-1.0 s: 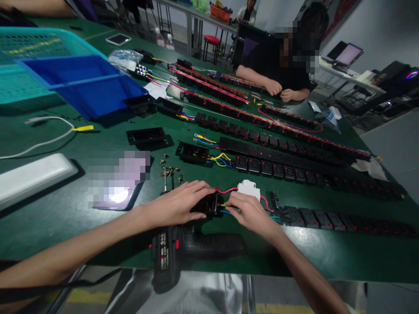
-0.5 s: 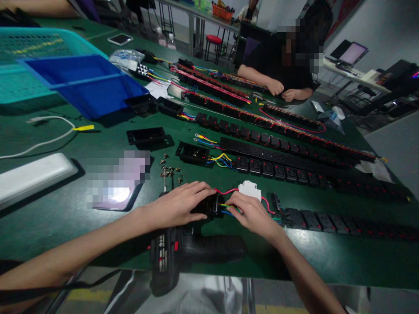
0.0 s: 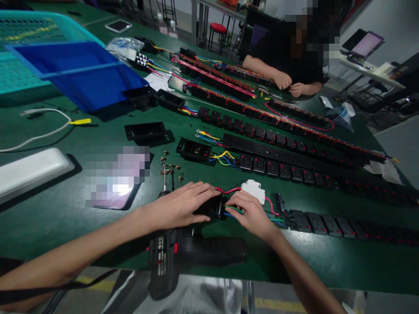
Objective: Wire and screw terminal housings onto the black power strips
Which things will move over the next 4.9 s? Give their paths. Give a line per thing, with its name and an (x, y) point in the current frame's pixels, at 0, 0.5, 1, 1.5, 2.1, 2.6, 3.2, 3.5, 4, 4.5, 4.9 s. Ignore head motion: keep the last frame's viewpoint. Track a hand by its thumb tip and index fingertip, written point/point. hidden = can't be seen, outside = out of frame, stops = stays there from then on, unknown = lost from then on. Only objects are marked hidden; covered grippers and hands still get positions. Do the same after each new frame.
left hand: (209, 218)/(221, 196) (195, 213)/(204, 190) (199, 213)/(208, 192) (199, 213)/(208, 192) (199, 214)/(207, 193) (199, 218)/(207, 194) (201, 184)/(204, 184) (205, 183)/(208, 183) (212, 204)/(216, 203) (215, 202)/(216, 205) (216, 204)/(218, 200)

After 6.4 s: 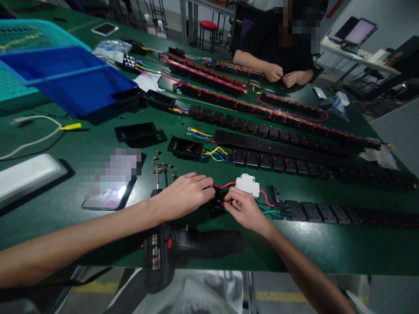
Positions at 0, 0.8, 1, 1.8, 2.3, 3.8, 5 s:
black terminal housing: (207, 205) (208, 204) (209, 205) (202, 198) (203, 202) stops
left hand: (211, 195)/(209, 196) (207, 192)/(205, 193) (208, 193)/(210, 194) (200, 207)/(212, 187) (202, 212)/(209, 203) stops

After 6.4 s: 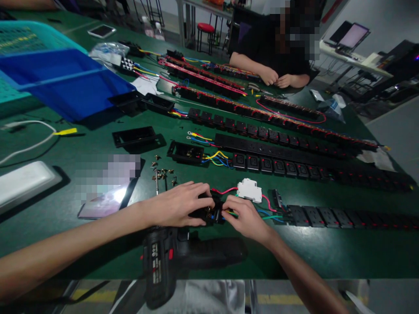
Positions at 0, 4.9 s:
black cordless drill: (174, 256) (253, 188)
green wire with yellow terminal: (228, 211) (220, 224)
right hand: (223, 212)/(222, 215) (272, 207)/(269, 207)

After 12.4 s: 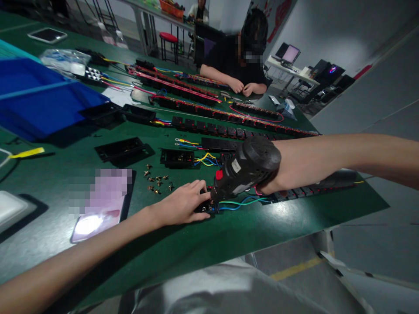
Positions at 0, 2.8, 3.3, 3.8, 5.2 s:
black cordless drill: (246, 167) (294, 249) (249, 270) (218, 261) (209, 251)
right hand: (262, 190)/(257, 188) (306, 276)/(289, 239) (249, 257)/(234, 243) (228, 250)/(213, 238) (231, 189)/(230, 173)

